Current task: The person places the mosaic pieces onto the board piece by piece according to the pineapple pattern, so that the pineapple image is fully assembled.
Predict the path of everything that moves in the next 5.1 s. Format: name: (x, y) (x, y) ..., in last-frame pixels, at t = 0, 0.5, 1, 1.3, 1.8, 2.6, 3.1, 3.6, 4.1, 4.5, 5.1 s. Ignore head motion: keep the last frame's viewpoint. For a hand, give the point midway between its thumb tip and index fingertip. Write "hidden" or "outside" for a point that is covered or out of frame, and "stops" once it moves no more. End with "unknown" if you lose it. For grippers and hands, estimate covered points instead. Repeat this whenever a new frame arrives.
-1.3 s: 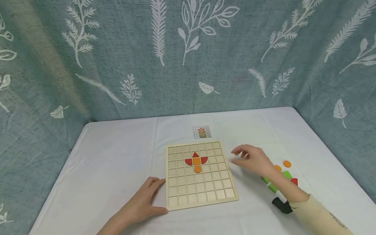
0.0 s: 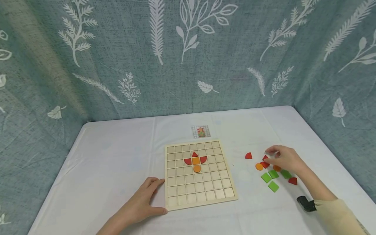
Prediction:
red quarter-circle tile: (266, 158) (266, 158) (265, 158) (262, 154) (242, 151) (212, 155) (205, 163) (205, 166) stops
right hand: (255, 155) (254, 157) (254, 157) (252, 154) (232, 151) (203, 155) (197, 164) (196, 166) stops

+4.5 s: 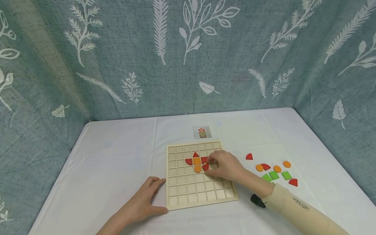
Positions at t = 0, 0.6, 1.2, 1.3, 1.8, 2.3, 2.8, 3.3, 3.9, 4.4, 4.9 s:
right hand: (199, 167) (199, 167) (199, 167) (199, 167) (199, 167) (199, 165) (198, 166) (198, 166) (226, 153) (242, 155) (240, 157)

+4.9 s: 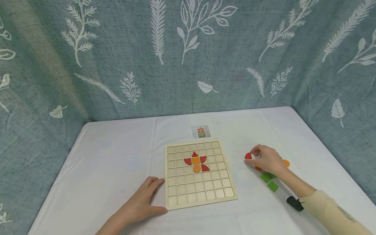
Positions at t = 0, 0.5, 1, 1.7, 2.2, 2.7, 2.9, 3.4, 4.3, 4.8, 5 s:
red quarter-circle tile: (248, 156) (248, 156) (248, 156) (247, 156) (247, 156) (245, 155) (242, 155) (242, 155) (236, 151) (217, 150) (208, 153)
right hand: (239, 156) (239, 156) (239, 155) (238, 156) (237, 156) (237, 154) (235, 153) (233, 154) (227, 151) (208, 151) (198, 153)

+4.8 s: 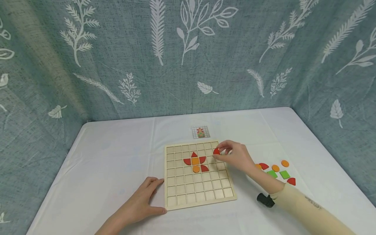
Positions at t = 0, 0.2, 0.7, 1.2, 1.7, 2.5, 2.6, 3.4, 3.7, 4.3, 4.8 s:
red quarter-circle tile: (217, 151) (207, 154) (191, 165) (189, 168) stops
right hand: (207, 151) (198, 154) (183, 166) (180, 168) (181, 169) (182, 169) (182, 169) (183, 168) (189, 160) (214, 149) (236, 150)

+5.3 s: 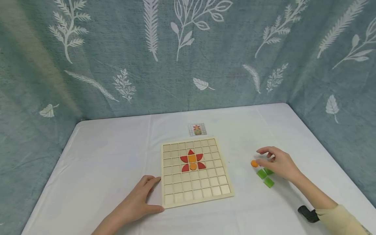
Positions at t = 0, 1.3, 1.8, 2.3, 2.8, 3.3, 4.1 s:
right hand: (247, 155) (251, 171) (250, 171) (251, 171) (251, 170) (259, 165) (260, 168)

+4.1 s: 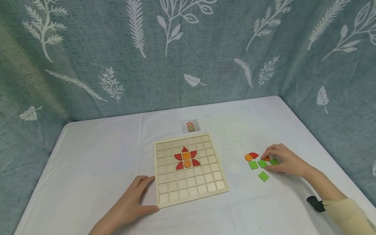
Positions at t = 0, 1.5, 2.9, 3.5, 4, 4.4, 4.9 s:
green square tile: (263, 164) (192, 167) (189, 173) stops
right hand: (253, 163) (186, 167) (184, 171) (207, 160) (240, 156) (239, 158) (235, 157)

